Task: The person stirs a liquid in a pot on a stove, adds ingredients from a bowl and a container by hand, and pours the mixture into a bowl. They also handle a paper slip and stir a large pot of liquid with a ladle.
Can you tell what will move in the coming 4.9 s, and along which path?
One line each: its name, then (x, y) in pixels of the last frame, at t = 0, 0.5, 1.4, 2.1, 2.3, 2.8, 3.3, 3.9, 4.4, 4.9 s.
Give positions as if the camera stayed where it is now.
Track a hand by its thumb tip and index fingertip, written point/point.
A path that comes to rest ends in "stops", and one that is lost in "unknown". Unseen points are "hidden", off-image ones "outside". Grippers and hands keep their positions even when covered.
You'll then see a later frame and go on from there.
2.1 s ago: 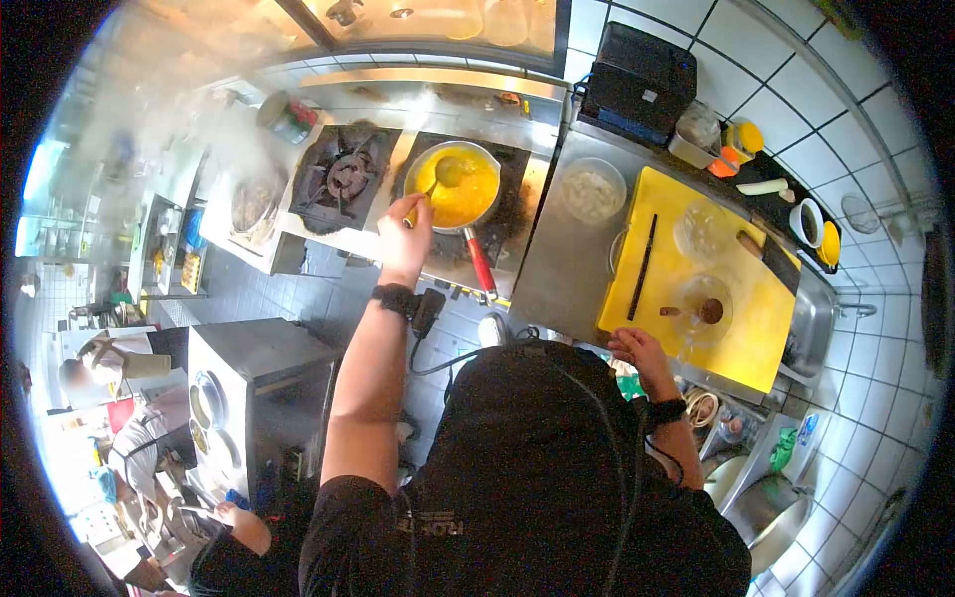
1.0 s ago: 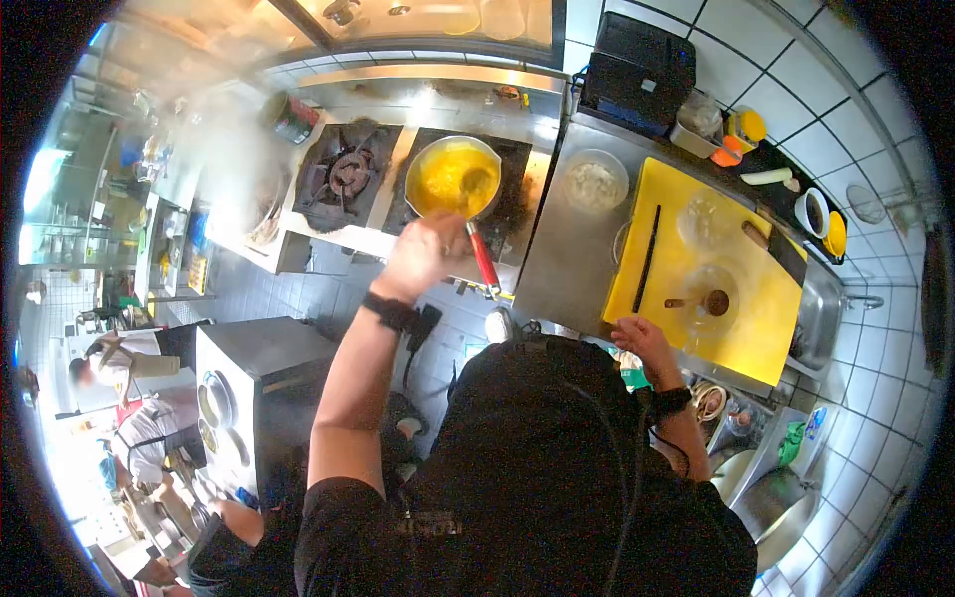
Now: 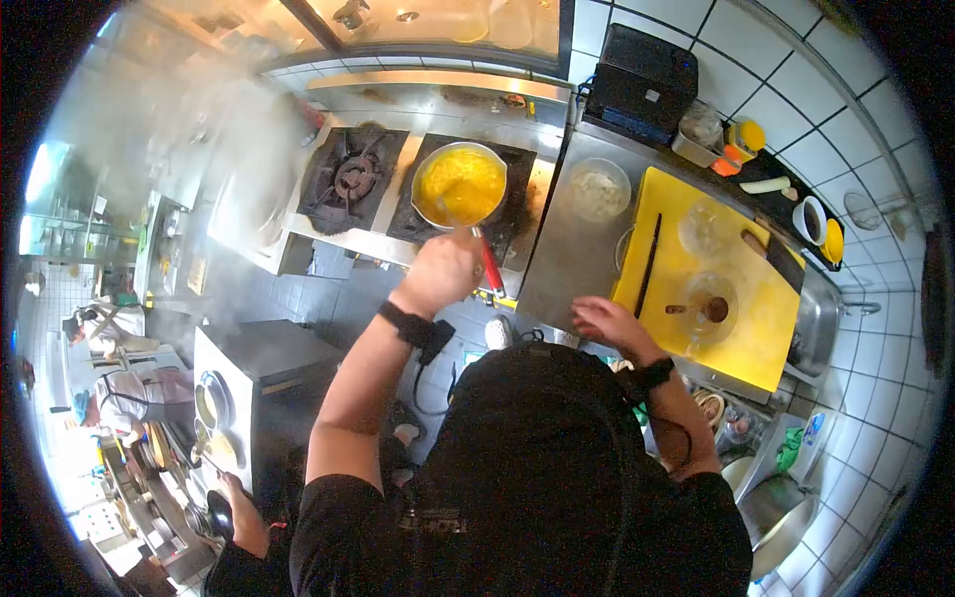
metal ladle with yellow handle: (457, 224) (450, 212) (444, 211) (440, 228) (442, 215) (458, 231) (443, 200) (449, 237) (446, 211) (464, 231)
left hand: (471, 257)/(471, 248) (465, 257)/(462, 253) (458, 250)/(458, 242) (462, 261)/(456, 255) (458, 253)/(457, 245) (463, 270)/(461, 260) (438, 260)/(447, 245) (458, 272)/(460, 260) (465, 254)/(463, 244) (470, 265)/(467, 256)
right hand: (582, 306)/(575, 304) (479, 286)/(476, 287) (477, 282)/(476, 285) (482, 288)/(476, 284) (484, 290)/(477, 283) (505, 289)/(499, 281) (496, 287)/(492, 278) (512, 288)/(503, 279) (586, 299)/(578, 287) (597, 302)/(587, 290)

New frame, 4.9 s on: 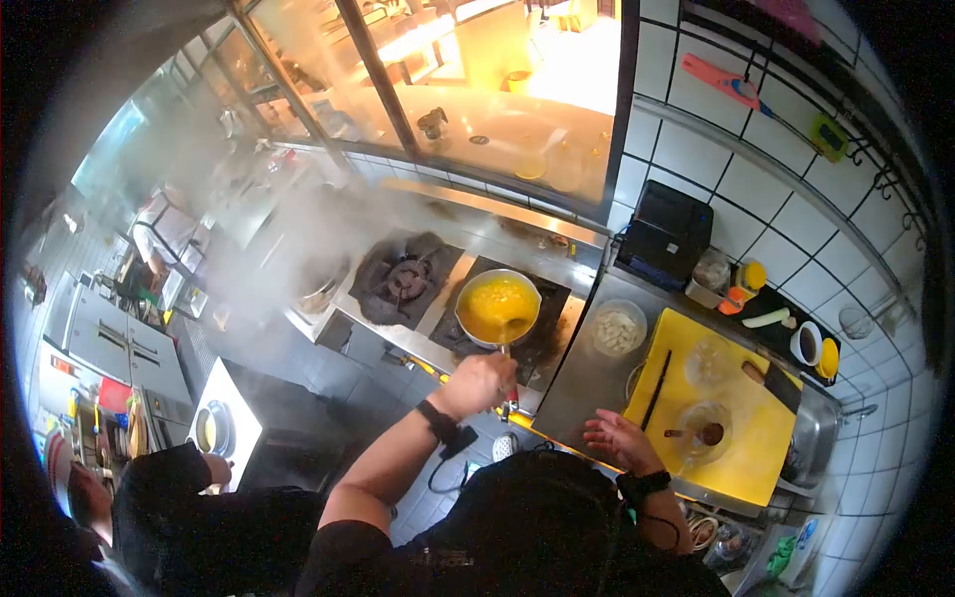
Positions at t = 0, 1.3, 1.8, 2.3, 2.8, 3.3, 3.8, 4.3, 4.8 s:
metal ladle with yellow handle: (506, 349) (488, 326) (473, 346) (449, 334) (474, 336) (491, 334) (452, 325) (461, 325) (489, 334)
left hand: (506, 378)/(505, 370) (483, 369)/(490, 351) (445, 351)/(456, 346) (427, 360)/(435, 349) (472, 370)/(476, 353) (480, 351)/(481, 339) (422, 352)/(432, 343) (451, 377)/(458, 360) (491, 383)/(491, 373)

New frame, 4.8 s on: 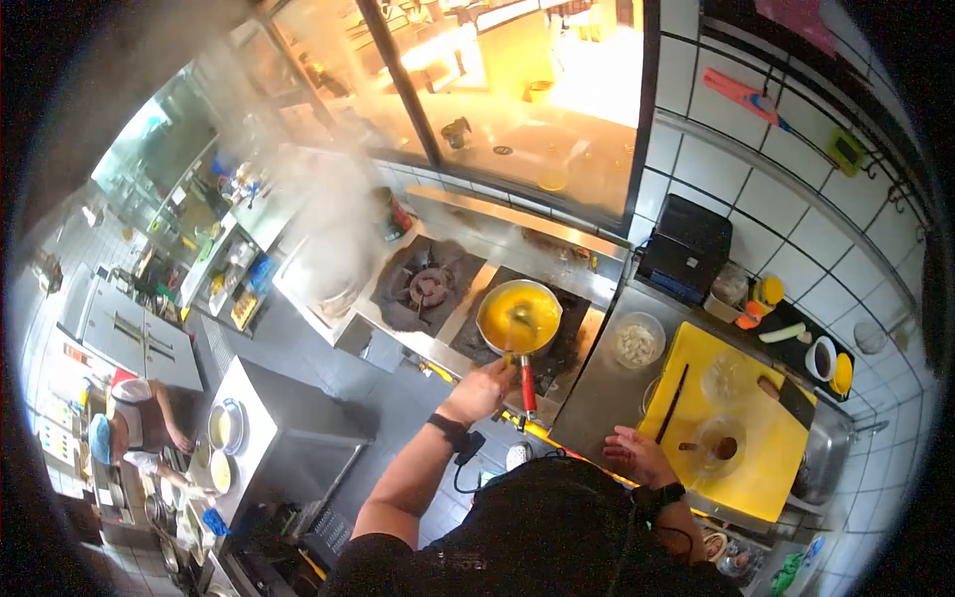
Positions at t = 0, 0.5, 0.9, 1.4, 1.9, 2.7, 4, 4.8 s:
metal ladle with yellow handle: (510, 343) (521, 361) (501, 360) (484, 364) (485, 364) (485, 364) (494, 349) (512, 357)
left hand: (511, 392)/(511, 382) (521, 393)/(520, 386) (522, 397)/(520, 394) (507, 398)/(504, 396) (503, 403)/(501, 398) (501, 405)/(500, 399) (503, 395)/(507, 382) (522, 394)/(523, 386)
right hand: (623, 438)/(617, 430) (627, 447)/(622, 436) (604, 428)/(599, 418) (558, 411)/(551, 408) (553, 415)/(546, 411) (558, 416)/(552, 414) (572, 419)/(563, 413) (607, 441)/(601, 433)

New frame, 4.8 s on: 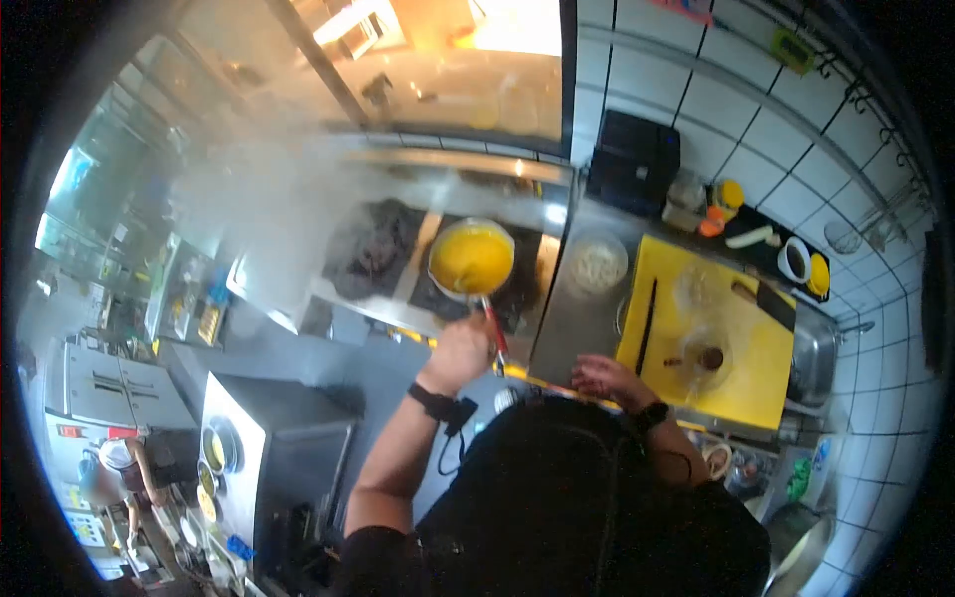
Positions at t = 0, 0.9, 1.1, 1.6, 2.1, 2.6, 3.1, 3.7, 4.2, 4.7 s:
metal ladle with yellow handle: (469, 300) (462, 304) (461, 288) (453, 302) (450, 312) (534, 284) (797, 551) (823, 521) (825, 542) (807, 581)
left hand: (487, 337)/(486, 328) (480, 332)/(479, 328) (469, 326)/(470, 315) (452, 355)/(457, 337) (450, 378)/(455, 365) (515, 366)/(526, 356) (771, 555)/(780, 556) (839, 514)/(842, 506) (846, 535)/(842, 531) (815, 580)/(812, 577)
right hand: (587, 370)/(580, 362) (595, 376)/(589, 371) (586, 377)/(581, 371) (564, 386)/(561, 378) (570, 416)/(570, 407) (622, 462)/(618, 448) (669, 564)/(667, 551) outside/(598, 595) outside/(585, 594) outside/(582, 596)

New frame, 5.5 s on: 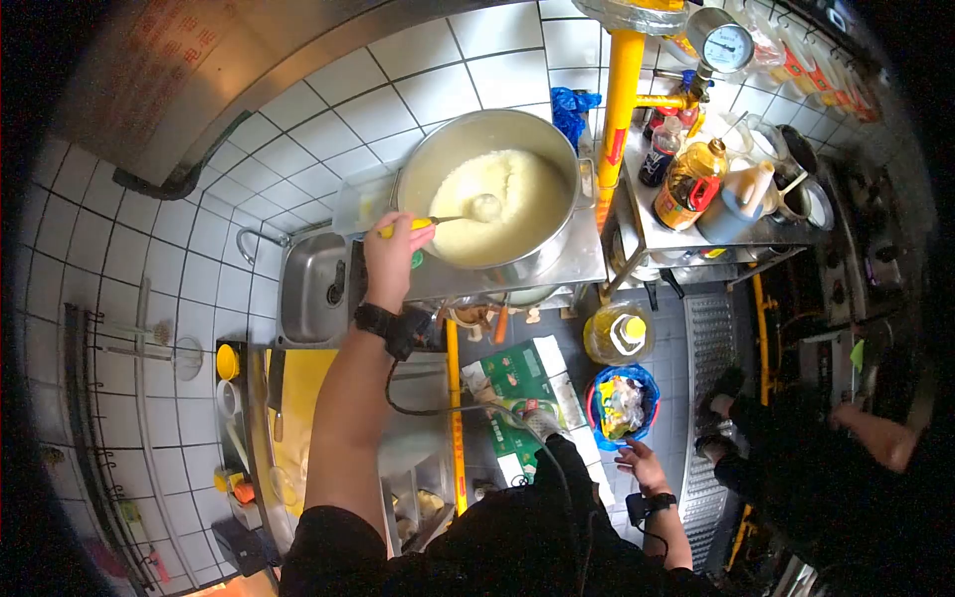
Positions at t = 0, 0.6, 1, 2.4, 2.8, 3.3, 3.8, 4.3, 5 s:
metal ladle with yellow handle: (440, 219) (439, 213) (425, 225) outside outside outside outside stops
glass jar with yellow label: (236, 478) (236, 478) (236, 478) (236, 478) (236, 478) (236, 478) (236, 478) (232, 474) (257, 519)
yellow jar lid: (222, 481) (222, 481) (222, 481) (222, 481) (222, 481) (222, 481) (222, 481) (216, 475) (235, 516)
left hand: (411, 215)/(419, 217) (419, 209)/(420, 208) (385, 232)/(395, 229) outside outside outside outside outside outside
right hand: (623, 452)/(626, 441) (624, 453)/(625, 441) (621, 451)/(623, 440) (395, 494)/(396, 481) (354, 518)/(356, 507) (290, 518)/(287, 510) (234, 492)/(220, 477) (223, 485)/(212, 471) (245, 526)/(231, 515)

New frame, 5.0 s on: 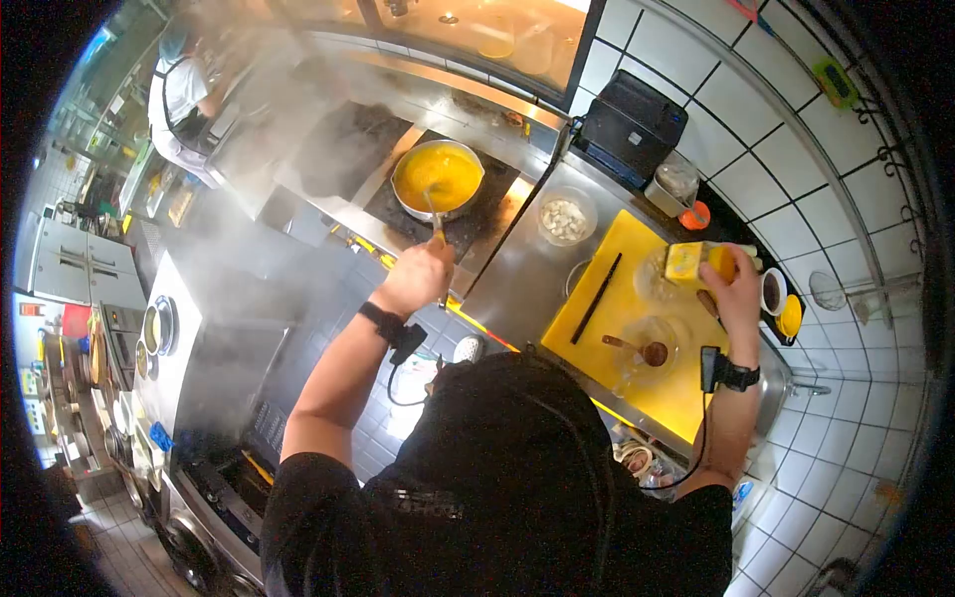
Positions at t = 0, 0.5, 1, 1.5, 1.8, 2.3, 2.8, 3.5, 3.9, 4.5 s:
glass jar with yellow label: (688, 263) (597, 275) (550, 259) (517, 260) (517, 252) (487, 227) (416, 163) (425, 149) stops
yellow jar lid: (724, 264) (629, 269) (570, 238) (533, 246) (550, 229) (597, 257) (647, 296) (652, 307) (651, 306) (644, 294)
left hand: (442, 264)/(442, 257) (450, 280)/(447, 252) (551, 290)/(541, 229) (531, 271)/(521, 235) (529, 274)/(513, 232) (496, 246)/(481, 205) (420, 176)/(429, 144) (422, 150)/(440, 131) (433, 155)/(440, 130) (430, 166)/(419, 139)
right hand: (706, 268)/(724, 248) (611, 279)/(634, 254) (548, 241)/(579, 232) (519, 254)/(541, 232) (544, 240)/(545, 219) (616, 247)/(588, 235) (664, 289)/(643, 274) (669, 300)/(646, 287) (667, 299)/(645, 285) (660, 290)/(640, 273)

